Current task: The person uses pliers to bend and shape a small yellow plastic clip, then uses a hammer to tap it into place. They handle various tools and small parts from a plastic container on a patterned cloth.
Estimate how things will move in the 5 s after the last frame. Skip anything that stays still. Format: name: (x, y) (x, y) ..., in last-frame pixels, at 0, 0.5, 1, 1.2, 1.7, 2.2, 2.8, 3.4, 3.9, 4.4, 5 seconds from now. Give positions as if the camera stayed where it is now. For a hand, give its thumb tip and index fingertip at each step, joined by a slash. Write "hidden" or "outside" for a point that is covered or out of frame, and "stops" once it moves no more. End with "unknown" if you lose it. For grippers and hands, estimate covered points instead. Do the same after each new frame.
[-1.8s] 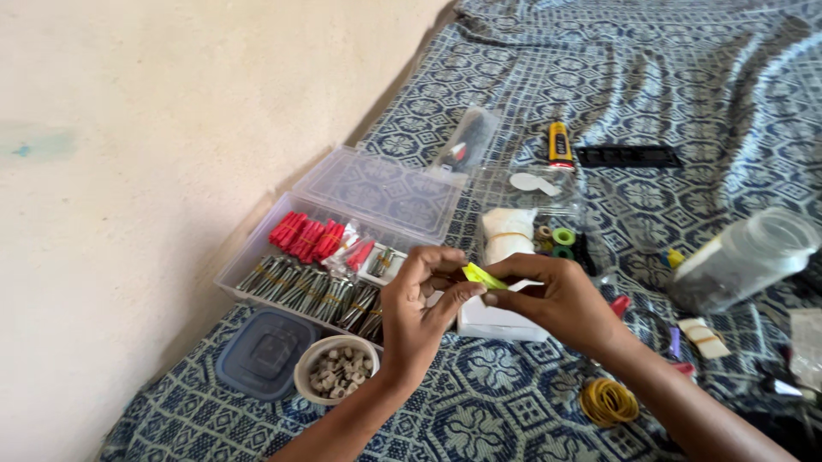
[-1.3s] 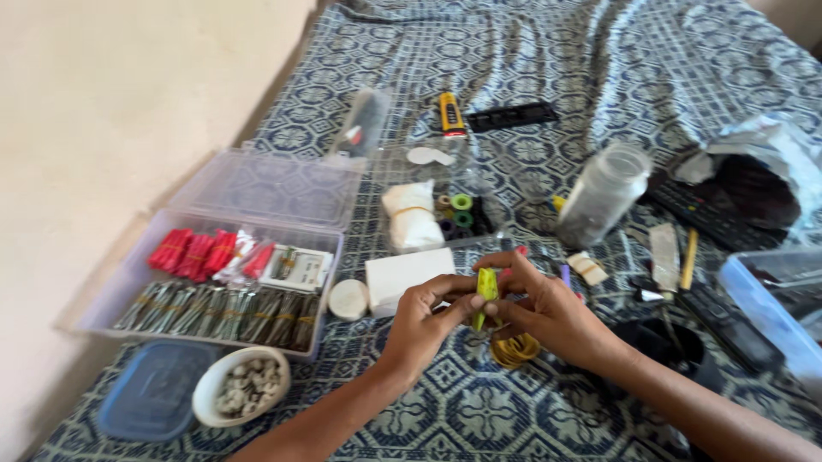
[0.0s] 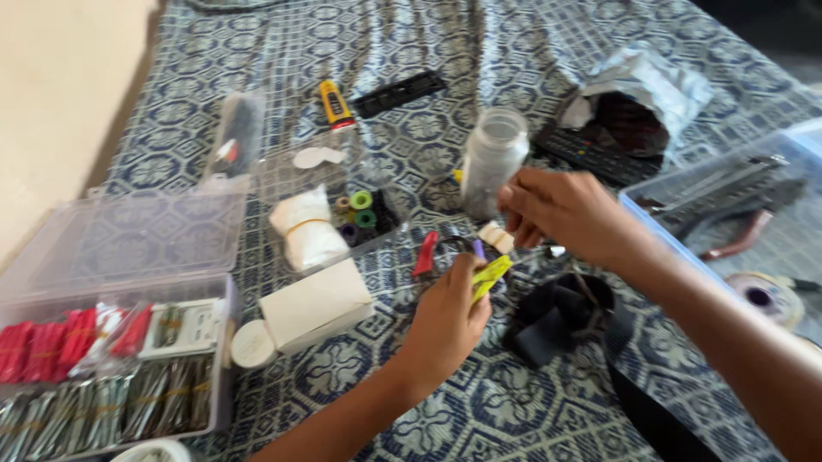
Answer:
yellow plastic clothes clip: (489, 276) (721, 243) (668, 248) (631, 247) (514, 292) outside outside outside outside outside outside
pliers with red and black handles: (737, 218) (737, 218) (745, 213) (745, 209) (585, 246) (380, 294) outside outside outside outside outside
left hand: (489, 293)/(483, 262) (705, 262)/(702, 233) (656, 263)/(653, 235) (619, 264)/(618, 236) (505, 314)/(498, 281) outside outside outside outside outside outside
right hand: (502, 194)/(507, 218) (778, 217)/(772, 210) (714, 223)/(712, 207) (697, 236)/(708, 212) unknown

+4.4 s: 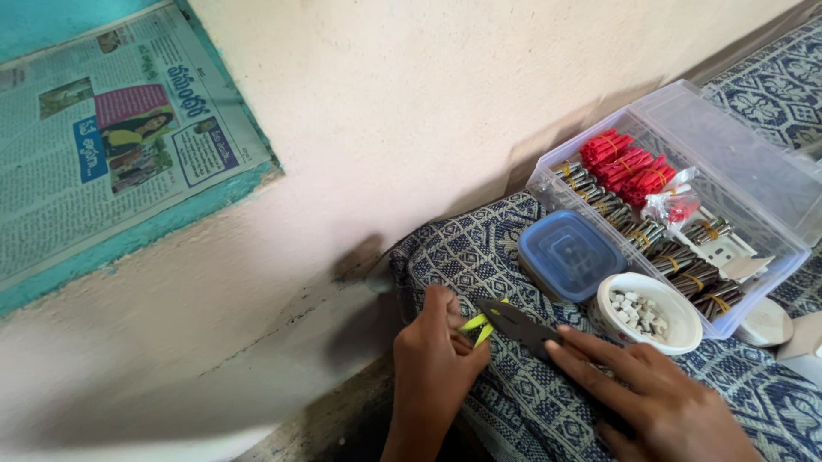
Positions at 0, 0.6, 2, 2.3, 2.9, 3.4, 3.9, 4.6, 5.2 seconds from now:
yellow plastic clothes clip: (483, 322) (480, 323) (503, 334) (504, 329) (507, 320) (486, 322) (485, 321) (496, 315) (495, 312)
pliers with red and black handles: (542, 343) (546, 337) (552, 316) (552, 316) (552, 316) (573, 347) (571, 340) (514, 337) (516, 346)
left hand: (487, 341)/(454, 314) (484, 344)/(450, 321) (482, 344)/(484, 319) (494, 354)/(516, 324) (499, 350)/(487, 341) (489, 351)/(481, 339) (491, 356)/(476, 326) (489, 345)/(454, 337) (485, 341)/(452, 335)
right hand: (602, 426)/(552, 346) (607, 427)/(557, 348) (564, 363)/(544, 313) (518, 354)/(505, 329) (518, 336)/(508, 322) (605, 428)/(614, 378) (609, 422)/(616, 352) (562, 417)/(552, 322) (569, 429)/(547, 333)

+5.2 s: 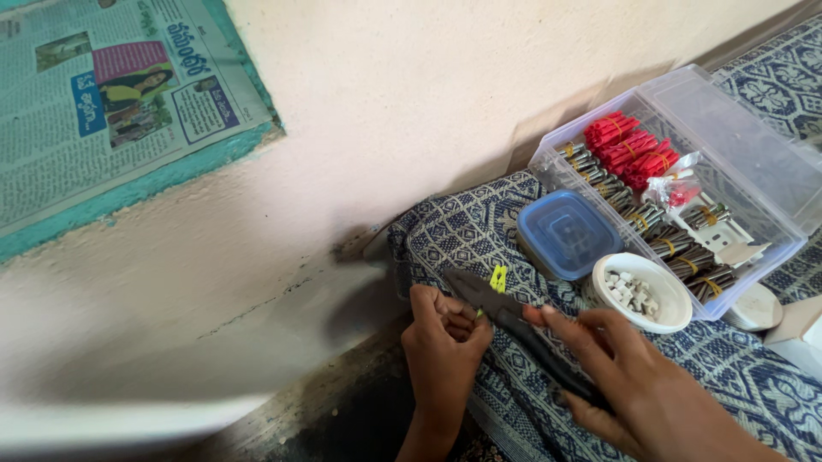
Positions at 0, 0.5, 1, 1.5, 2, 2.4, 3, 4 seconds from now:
pliers with red and black handles: (514, 318) (526, 287) (448, 295) (456, 317) (481, 304) (488, 309) (457, 309) (415, 307)
left hand: (484, 312)/(452, 303) (485, 309)/(463, 296) (472, 338)/(470, 304) (449, 352)/(448, 345) (454, 345)/(470, 298) (439, 367)/(478, 312) (415, 361)/(460, 300) (424, 365)/(448, 316)
right hand: (561, 398)/(546, 306) (554, 367)/(557, 296) (499, 390)/(495, 308) (525, 306)/(505, 269) (525, 297)/(550, 261) (524, 296)/(555, 264) (525, 296)/(556, 269) (521, 300)/(532, 266)

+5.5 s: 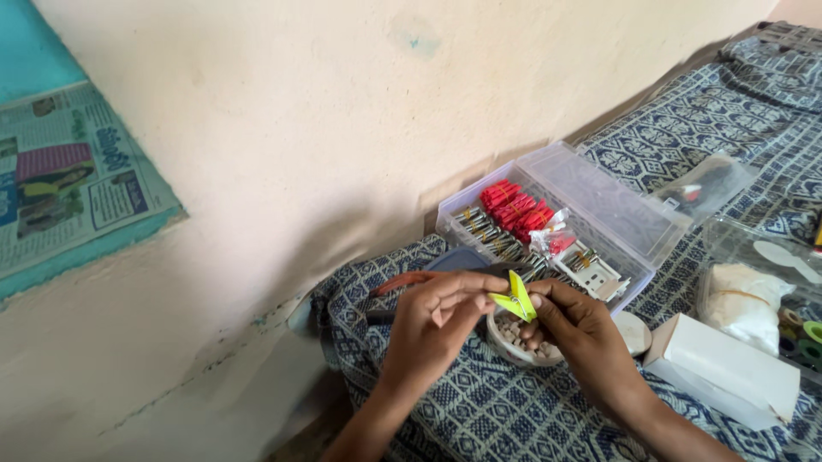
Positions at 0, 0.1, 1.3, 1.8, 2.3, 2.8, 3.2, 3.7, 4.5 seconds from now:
yellow plastic clothes clip: (518, 300) (524, 300) (550, 288) (551, 286) (549, 289) (550, 287) (546, 278) (553, 277) (555, 290)
left hand: (488, 304)/(502, 288) (510, 313)/(513, 290) (545, 288)/(546, 276) (541, 281)/(546, 271) (541, 285)/(546, 274) (542, 283)/(544, 275) (530, 277)/(530, 271) (539, 294)/(527, 298) (554, 312)/(548, 290)
right hand: (537, 302)/(515, 300) (540, 298)/(518, 297) (549, 312)/(547, 285) (549, 310)/(545, 284) (556, 315)/(553, 285) (556, 316)/(545, 284) (578, 288)/(551, 270) (578, 291)/(577, 255) (559, 302)/(557, 266)

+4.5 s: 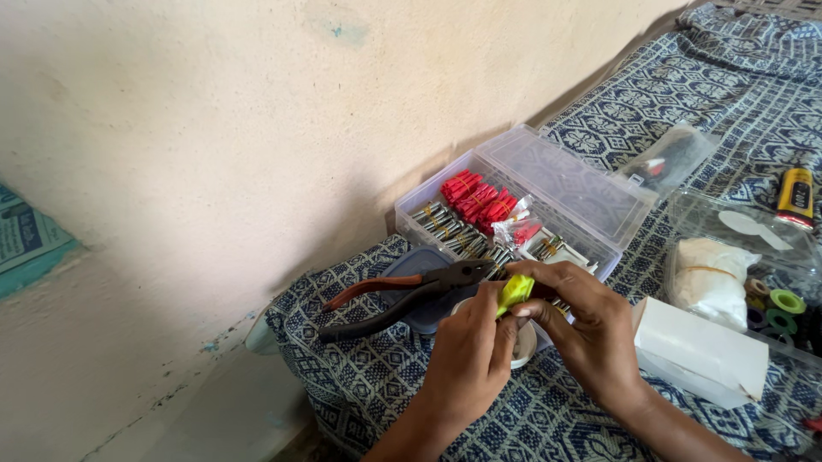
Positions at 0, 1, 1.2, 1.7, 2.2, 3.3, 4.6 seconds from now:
yellow plastic clothes clip: (515, 293) (516, 283) (526, 282) (513, 295) (518, 298) (393, 361) (374, 367)
pliers with red and black handles: (421, 287) (421, 287) (421, 287) (421, 287) (421, 287) (421, 287) (386, 312)
left hand: (516, 315)/(509, 293) (524, 309)/(491, 246) (534, 319)/(507, 248) (517, 321)/(494, 238) (529, 319)/(516, 301) (388, 384)/(374, 358) (396, 346)/(381, 310)
right hand: (520, 305)/(515, 266) (522, 299)/(515, 255) (528, 299)/(522, 260) (532, 295)/(517, 264) (546, 294)/(539, 280) (475, 353)/(457, 321) (397, 374)/(404, 357)

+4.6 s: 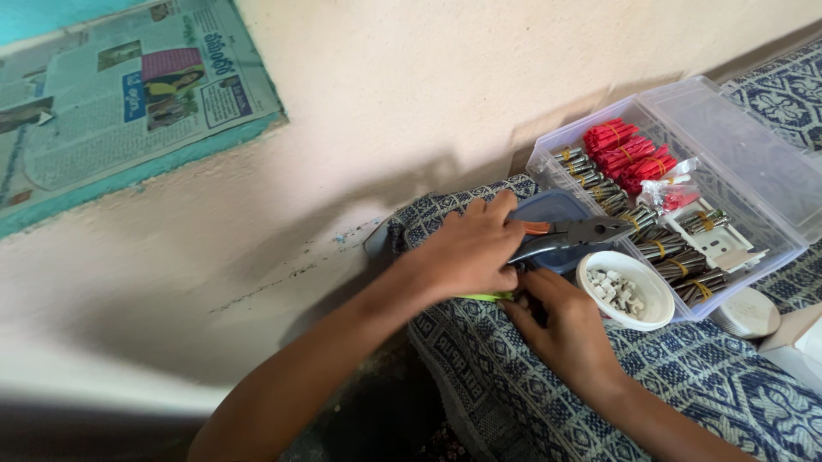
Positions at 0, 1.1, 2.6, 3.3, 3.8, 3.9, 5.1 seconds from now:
yellow plastic clothes clip: (485, 296) (479, 280) (463, 282) (465, 281) (466, 284) (464, 283) (476, 286)
pliers with red and black handles: (550, 235) (407, 312) (440, 319) (458, 301) (456, 300) (447, 326) (430, 226)
left hand: (511, 284)/(503, 247) (390, 367)/(369, 346) (424, 340)/(428, 369) (445, 340)/(440, 356) (439, 349)/(424, 363) (440, 356)/(420, 373) (471, 244)/(469, 233)
right hand: (507, 308)/(517, 295) (492, 301)/(496, 278) (488, 301)/(495, 286) stops

